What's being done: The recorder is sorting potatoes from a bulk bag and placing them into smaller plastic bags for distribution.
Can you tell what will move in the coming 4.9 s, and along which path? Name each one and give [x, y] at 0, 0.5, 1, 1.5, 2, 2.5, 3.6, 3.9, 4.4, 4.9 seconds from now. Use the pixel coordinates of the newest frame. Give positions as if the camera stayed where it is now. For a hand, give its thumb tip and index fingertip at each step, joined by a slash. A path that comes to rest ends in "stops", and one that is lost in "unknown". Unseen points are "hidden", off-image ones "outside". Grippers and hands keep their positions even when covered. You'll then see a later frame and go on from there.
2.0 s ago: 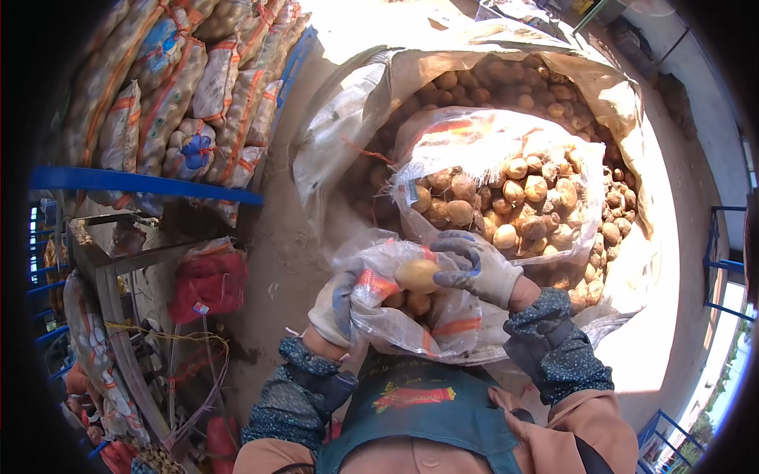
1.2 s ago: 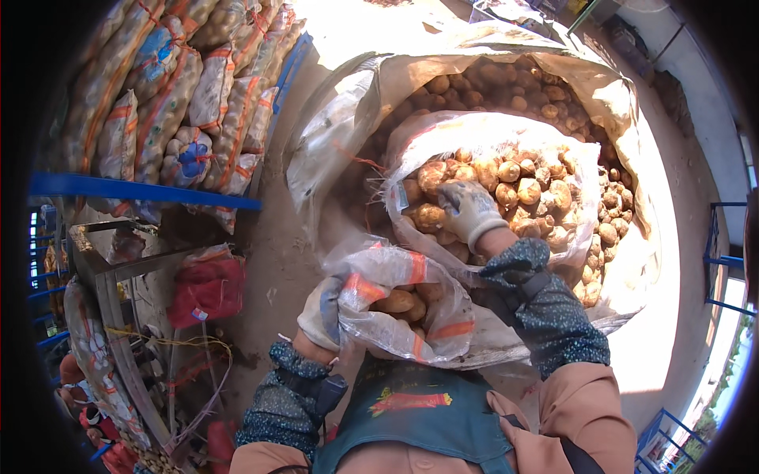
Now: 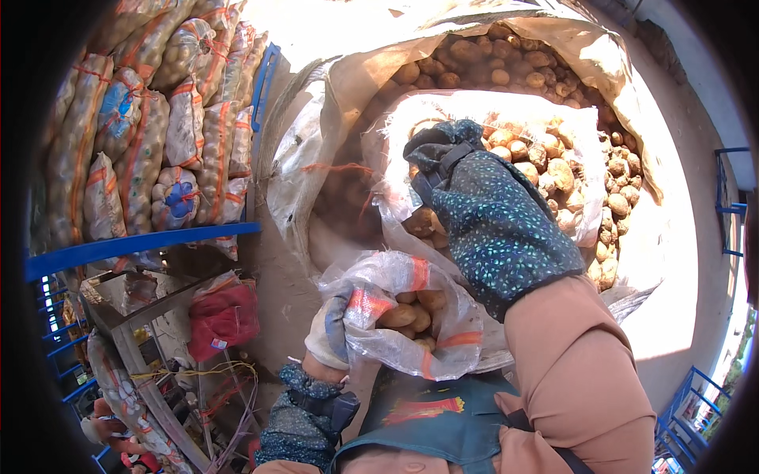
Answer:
small clear plastic bag with orange stripes: [406, 315] [404, 313] [408, 314] [395, 314] [401, 320] [408, 320] [405, 322] [403, 324] [398, 329] [397, 330]
pale oval potato: hidden hidden hidden [499, 236] [499, 236] [496, 237] [431, 334] stops
left hand: [344, 287]/[367, 281] [348, 287]/[368, 282] [347, 284]/[371, 275] [347, 292]/[351, 279] [328, 294]/[350, 287] [359, 320]/[354, 294] [356, 315]/[354, 292] [345, 312]/[353, 303] [352, 329]/[349, 310] [351, 326]/[356, 315]
right hand: [408, 144]/[410, 132] [415, 162]/[417, 147] [470, 188]/[457, 175] [398, 342]/[393, 305] [443, 282]/[450, 258] [499, 255]/[502, 229] [476, 245]/[488, 247] [459, 255]/[453, 226] [532, 222]/[538, 194] [455, 258]/[464, 241]

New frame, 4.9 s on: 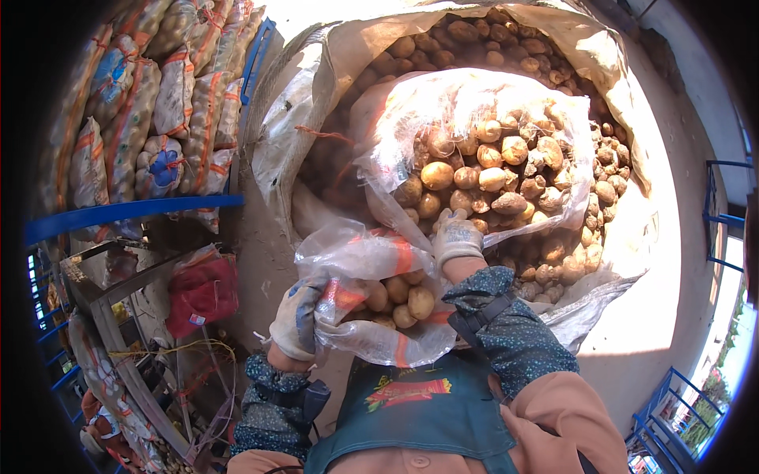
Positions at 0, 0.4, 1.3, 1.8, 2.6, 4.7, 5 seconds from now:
small clear plastic bag with orange stripes: [379, 296] [384, 295] [385, 293] [386, 292] [383, 295] [370, 298] [363, 298]
round tan potato: hidden hidden hidden [395, 215] [393, 298] hidden hidden
left hand: [332, 289]/[337, 279] [324, 280]/[336, 275] [326, 278]/[338, 273] [333, 268]/[343, 266] [318, 268]/[334, 265] [325, 293]/[327, 282] [318, 288]/[325, 280]
right hand: [440, 230]/[449, 215] [451, 256]/[466, 236] [418, 211]/[415, 222] [391, 225]/[393, 219] [426, 286]/[429, 258] [398, 208]/[410, 209] [373, 208]/[394, 206]

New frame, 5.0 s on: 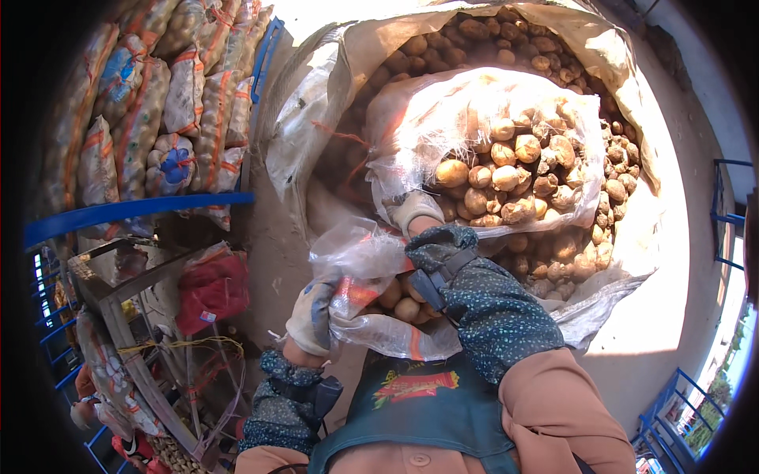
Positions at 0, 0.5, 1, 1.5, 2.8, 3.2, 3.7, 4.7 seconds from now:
small clear plastic bag with orange stripes: [379, 294] [383, 293] [394, 292] [402, 295] [413, 287] [419, 283] [415, 286] [392, 289]
left hand: [334, 284]/[342, 276] [333, 275]/[346, 273] [343, 280]/[351, 266] [330, 269]/[349, 262] [361, 264]/[378, 257] [372, 258]/[388, 248] [371, 264]/[383, 256] [355, 296]/[354, 264]
right hand: [387, 205]/[409, 203] [398, 200]/[418, 200] [438, 296]/[445, 274] [541, 242]/[544, 246] [601, 168]/[593, 153] [586, 168]/[598, 153] [586, 168]/[589, 155] [445, 323]/[454, 318]

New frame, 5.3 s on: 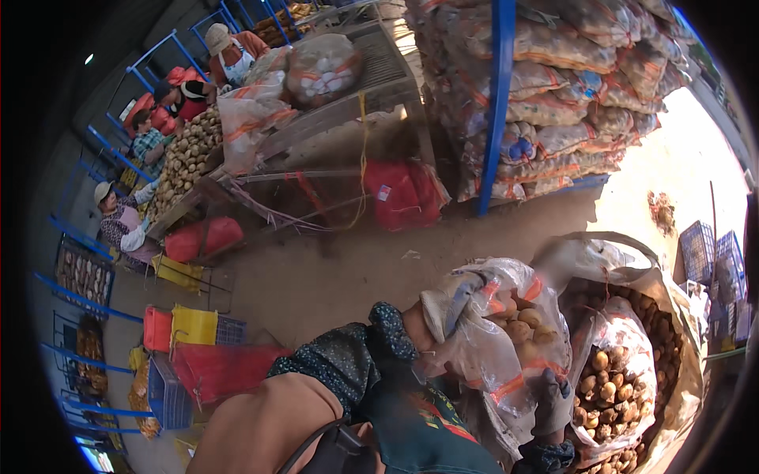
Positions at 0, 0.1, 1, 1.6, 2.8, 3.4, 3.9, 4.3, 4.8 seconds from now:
small clear plastic bag with orange stripes: [508, 338] [477, 326] [204, 216] [163, 218] [140, 191] [127, 183] [133, 161] [139, 152] [151, 154]
left hand: [489, 284]/[506, 280] [454, 274]/[473, 273] [185, 215]/[172, 210] [151, 221]/[139, 220] [132, 188]/[133, 186] [122, 198]/[122, 196] [138, 186]/[138, 186] [126, 168]/[126, 167] [142, 185]/[141, 179]
right hand: [550, 372]/[537, 375] [538, 355]/[527, 363] [246, 199]/[252, 207] [185, 200]/[188, 205] [143, 198]/[143, 193] [132, 158]/[132, 159] [130, 130]/[130, 129] [142, 108]/[141, 101] [170, 122]/[171, 115]

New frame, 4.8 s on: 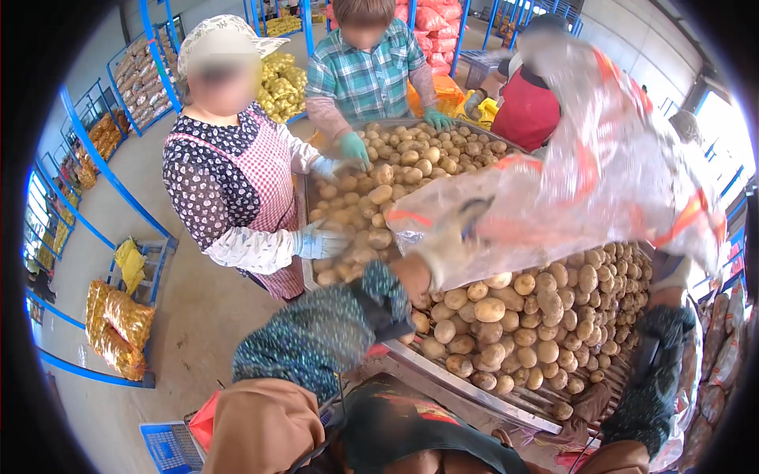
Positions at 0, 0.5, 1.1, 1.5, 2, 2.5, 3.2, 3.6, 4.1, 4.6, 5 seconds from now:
small clear plastic bag with orange stripes: [563, 190] [546, 326] [626, 391] outside outside hidden hidden hidden hidden hidden hidden
left hand: [489, 239]/[485, 200] [474, 297]/[480, 296] [612, 435]/[623, 425] outside outside unknown
right hand: [658, 236]/[663, 222] [603, 396]/[604, 385] [593, 448]/[596, 441] outside outside unknown

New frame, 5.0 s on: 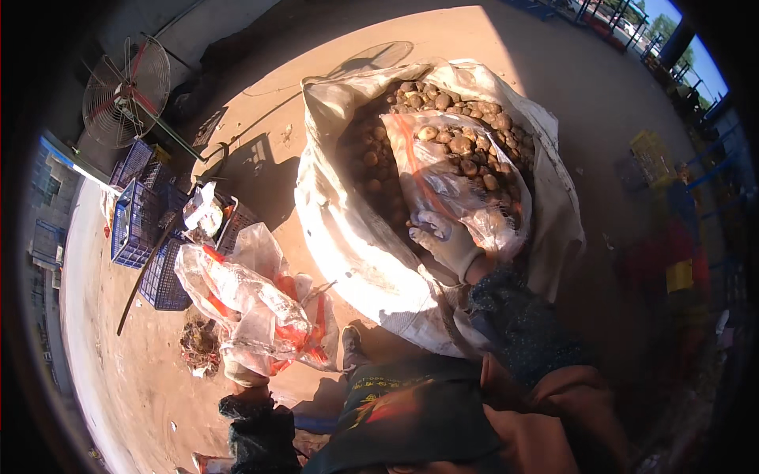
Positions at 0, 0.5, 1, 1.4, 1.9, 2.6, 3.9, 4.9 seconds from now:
small clear plastic bag with orange stripes: [255, 302] [242, 222] [301, 151] [326, 127] [335, 159] stops
large translucent potato sack with orange stripes: [457, 184] [451, 188] [451, 182] [452, 187] [456, 188] [451, 179] [448, 174] [427, 166]
left hand: [253, 324]/[254, 304] [217, 228]/[230, 222] [296, 152]/[309, 135] [358, 130]/[358, 123] [400, 123]/[408, 117] [390, 136]/[398, 132] [449, 117]/[445, 113] [382, 159]/[387, 164]
right hand: [417, 241]/[422, 219] [440, 282]/[444, 272] [442, 252]/[454, 242] [435, 277]/[443, 275] [432, 273]/[441, 262] [431, 257]/[436, 267] [446, 219]/[464, 221] [388, 165]/[389, 168]

